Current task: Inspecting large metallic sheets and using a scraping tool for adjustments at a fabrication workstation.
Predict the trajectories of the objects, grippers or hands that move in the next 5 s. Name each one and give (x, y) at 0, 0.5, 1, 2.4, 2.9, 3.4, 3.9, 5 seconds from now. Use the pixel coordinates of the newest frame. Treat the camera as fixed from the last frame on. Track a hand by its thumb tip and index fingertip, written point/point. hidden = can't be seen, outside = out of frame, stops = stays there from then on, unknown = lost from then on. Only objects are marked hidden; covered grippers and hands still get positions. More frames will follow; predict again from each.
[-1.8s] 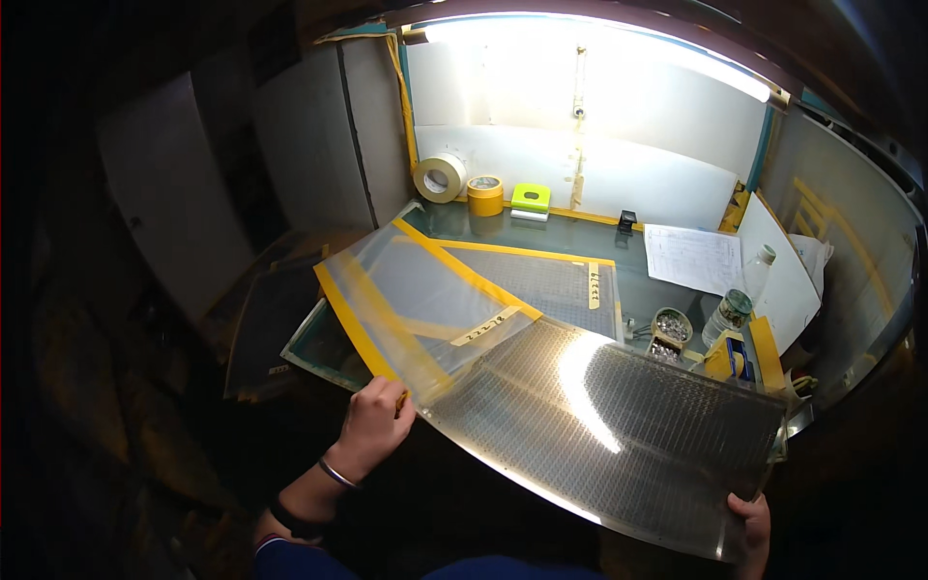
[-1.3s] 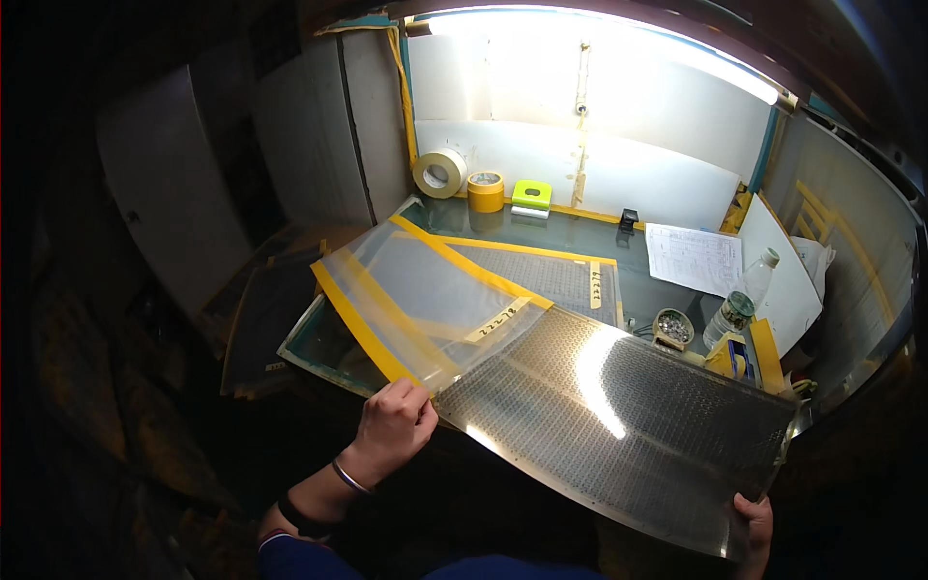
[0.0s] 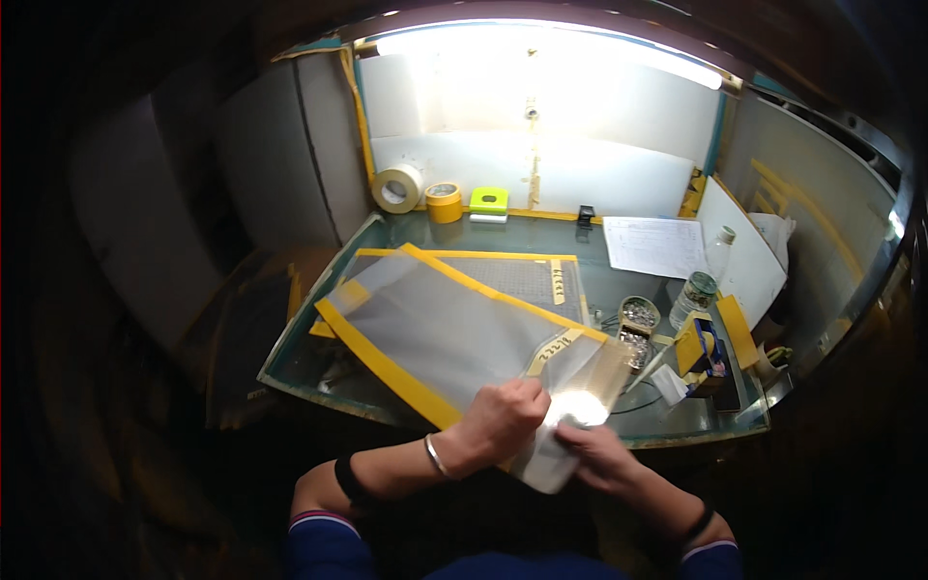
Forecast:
shiny patterned film sheet stack: (486, 360) (417, 365) (397, 358) hidden hidden hidden hidden hidden
yellow-edged plastic sleeve labelled 22278: (442, 336) (410, 349) (397, 358) (240, 349) (249, 340) stops
yellow-edged plastic sleeve labelled 22279: (500, 278) (500, 278) (500, 278) (500, 278) (500, 278) (500, 278) (507, 298) (488, 333)
dark patterned film sheet stack: (503, 280) (503, 280) (503, 280) (503, 280) (503, 280) (503, 280) (509, 297) (489, 332)
left hand: (527, 409)/(523, 409) (391, 432)/(394, 434) (438, 457)/(469, 479) (246, 404)/(250, 401) (234, 345)/(235, 340) (473, 362)/(486, 343) (460, 354)/(458, 351) (470, 446)/(459, 450)
right hand: (559, 422)/(548, 418) (466, 470)/(456, 478) (573, 394)/(567, 387) (597, 389)/(596, 385) (592, 392)/(589, 388) (576, 396)/(570, 392) (557, 404)/(551, 397) (580, 382)/(574, 362)

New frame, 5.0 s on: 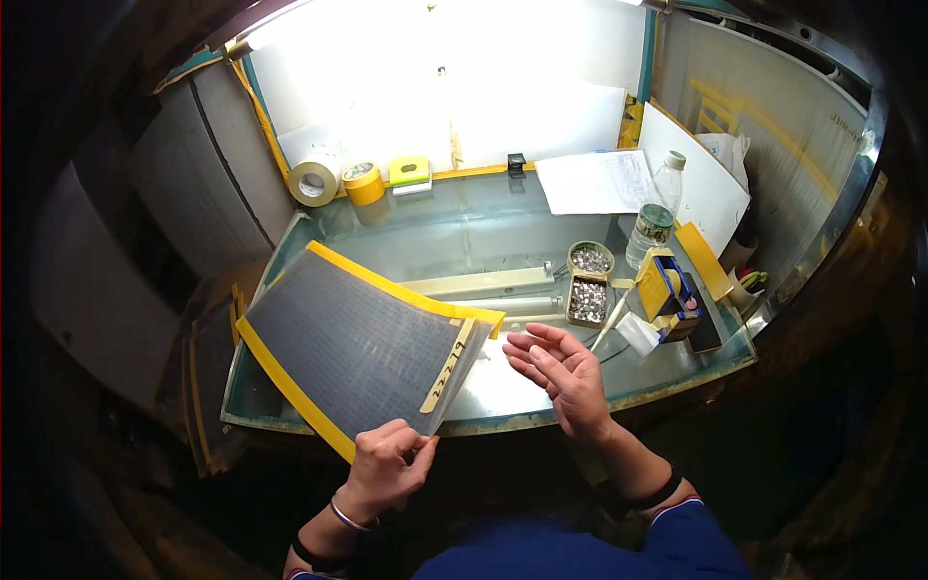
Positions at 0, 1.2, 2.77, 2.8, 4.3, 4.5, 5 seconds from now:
yellow-edged plastic sleeve labelled 22279: (365, 348) (380, 353) (443, 391) (444, 391) (295, 294) (318, 311) (363, 316)
dark patterned film sheet stack: (365, 348) (377, 354) (436, 395) (438, 395) (603, 286) (626, 245) (629, 252)
left hand: (432, 441)/(422, 447) (431, 413)/(419, 398) (229, 308)/(244, 319) (230, 309)/(245, 321) (250, 340)/(260, 315) (300, 343)/(315, 321) (422, 360)/(438, 338)
right hand: (533, 349)/(524, 327) (481, 395)/(478, 386) (626, 394)/(631, 384) (628, 394)/(632, 385) (778, 376)/(767, 369) (800, 373)/(792, 372) (801, 353)/(790, 350)

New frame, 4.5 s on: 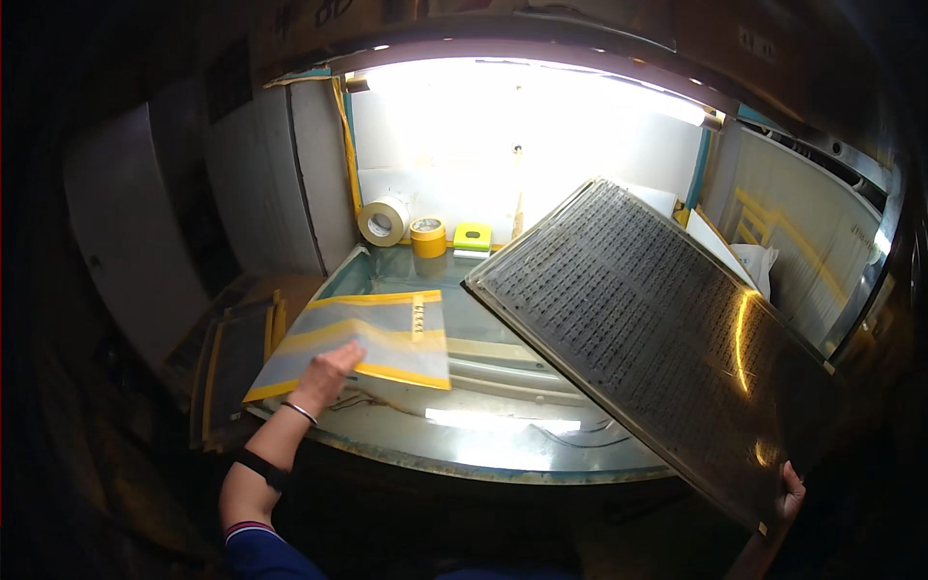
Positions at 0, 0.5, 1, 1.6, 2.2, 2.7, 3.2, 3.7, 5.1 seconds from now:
yellow-edged plastic sleeve labelled 22279: (362, 341) (407, 357) (374, 351) stops
dark patterned film sheet stack: (652, 341) (654, 347) (644, 368) (569, 433) (555, 437) (550, 438) (577, 446) (565, 448) (548, 418)
left hand: (341, 364)/(360, 350) (454, 408)/(473, 393) (420, 349)/(446, 362) (376, 480)/(378, 445) (343, 427)/(381, 433) (342, 442)/(375, 442) (307, 426)/(317, 412) (272, 422)/(285, 417) (288, 388)/(261, 348)
right hand: (790, 465)/(782, 463) (793, 447)/(784, 444) (785, 443)/(773, 441) (755, 455)/(751, 421) (754, 459)/(748, 432) (742, 450)/(733, 438) (701, 458)/(693, 437) (682, 447)/(671, 430) (634, 458)/(628, 443)

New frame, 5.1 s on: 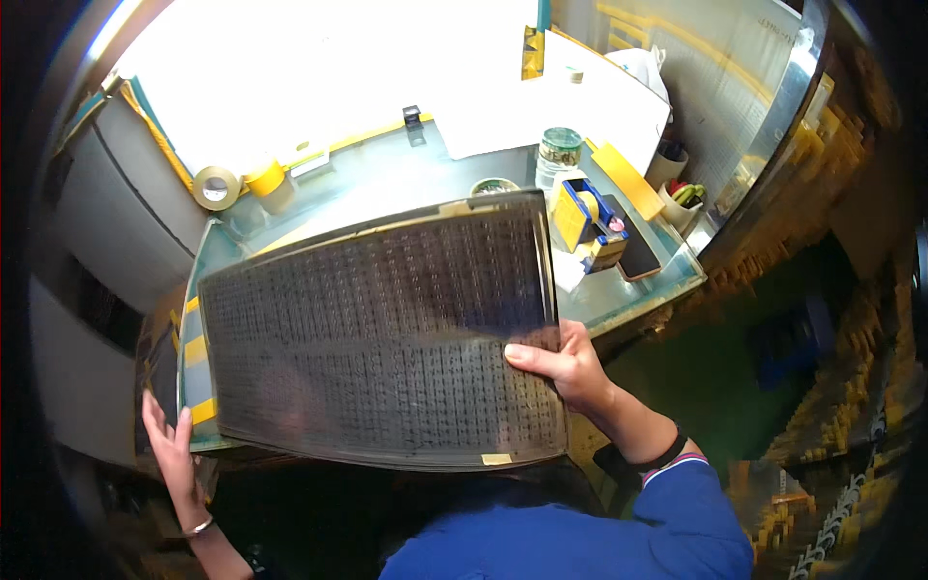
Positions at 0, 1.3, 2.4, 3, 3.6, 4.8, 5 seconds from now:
dark patterned film sheet stack: (384, 341) (317, 320) (336, 313) (326, 316) (308, 320) (324, 305) (329, 305)
left hand: (183, 410)/(154, 387) (241, 356)/(249, 351) (413, 364)/(406, 339) (395, 368)/(414, 345) (409, 367)/(420, 360) (460, 362)/(434, 327) (456, 363)/(434, 335)
right hand: (509, 357)/(498, 339) (442, 332)/(426, 315) (463, 329)/(455, 292) (471, 319)/(466, 282) (479, 309)/(472, 270) (483, 324)/(476, 280) (489, 317)/(481, 275)

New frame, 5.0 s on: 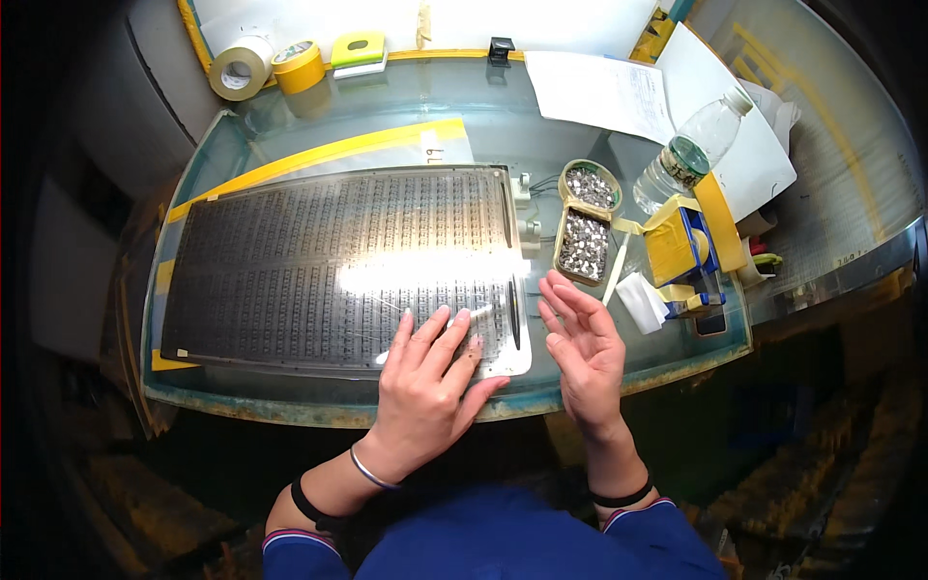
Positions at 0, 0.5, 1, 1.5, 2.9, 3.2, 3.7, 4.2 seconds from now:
transparent patterned film sheets: (341, 270) (356, 260) (358, 321) (356, 295) (360, 269) (357, 269) (357, 280) (353, 283)
left hand: (494, 380)/(476, 340) (398, 348)/(396, 340) (395, 468)/(396, 453) (377, 418)/(362, 407) (382, 366)/(379, 356) (382, 365)/(378, 356) (420, 402)/(410, 376) (442, 431)/(424, 377)
right hand: (549, 336)/(555, 283) (548, 329)/(546, 292) (517, 336)/(512, 287) (536, 326)/(535, 280) (572, 321)/(563, 279) (575, 324)/(567, 278) (573, 322)/(567, 282) (572, 322)/(564, 288)

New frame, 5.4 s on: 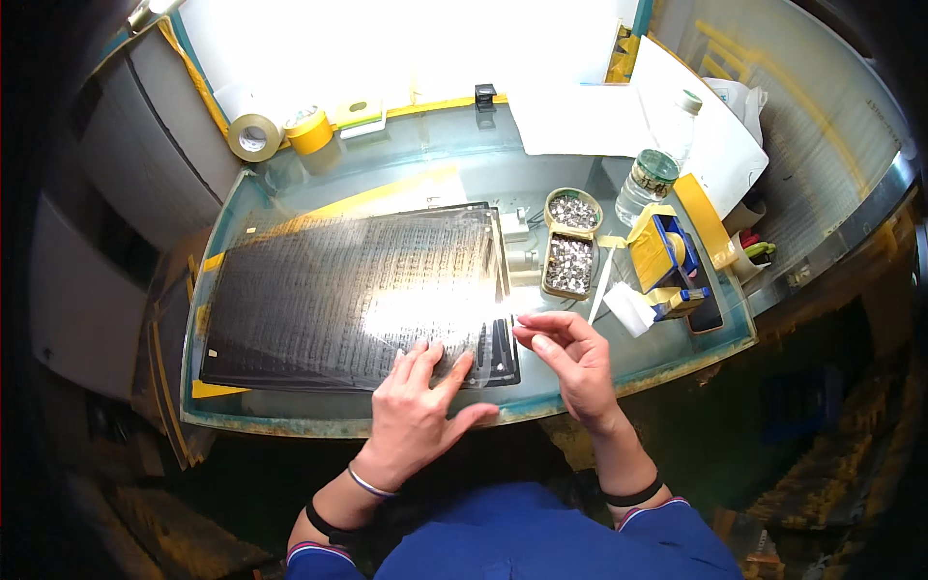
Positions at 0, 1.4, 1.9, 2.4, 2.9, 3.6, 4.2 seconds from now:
transparent patterned film sheets: (362, 297) (363, 356) (394, 282) (381, 288) stops
white pen-shaped scraping tool: (602, 284) (602, 284) (602, 284) (602, 284) (577, 370) (572, 398) (569, 432)
left hand: (486, 404)/(465, 359) (421, 498)/(424, 493) (337, 433)/(332, 437) (309, 438)/(318, 436) (461, 425)/(439, 367) unknown
right hand: (534, 343)/(527, 321) (487, 337)/(481, 299) (509, 362)/(512, 319) (594, 331)/(585, 319) (593, 364)/(602, 349) (520, 395)/(517, 389) (526, 411)/(525, 403)

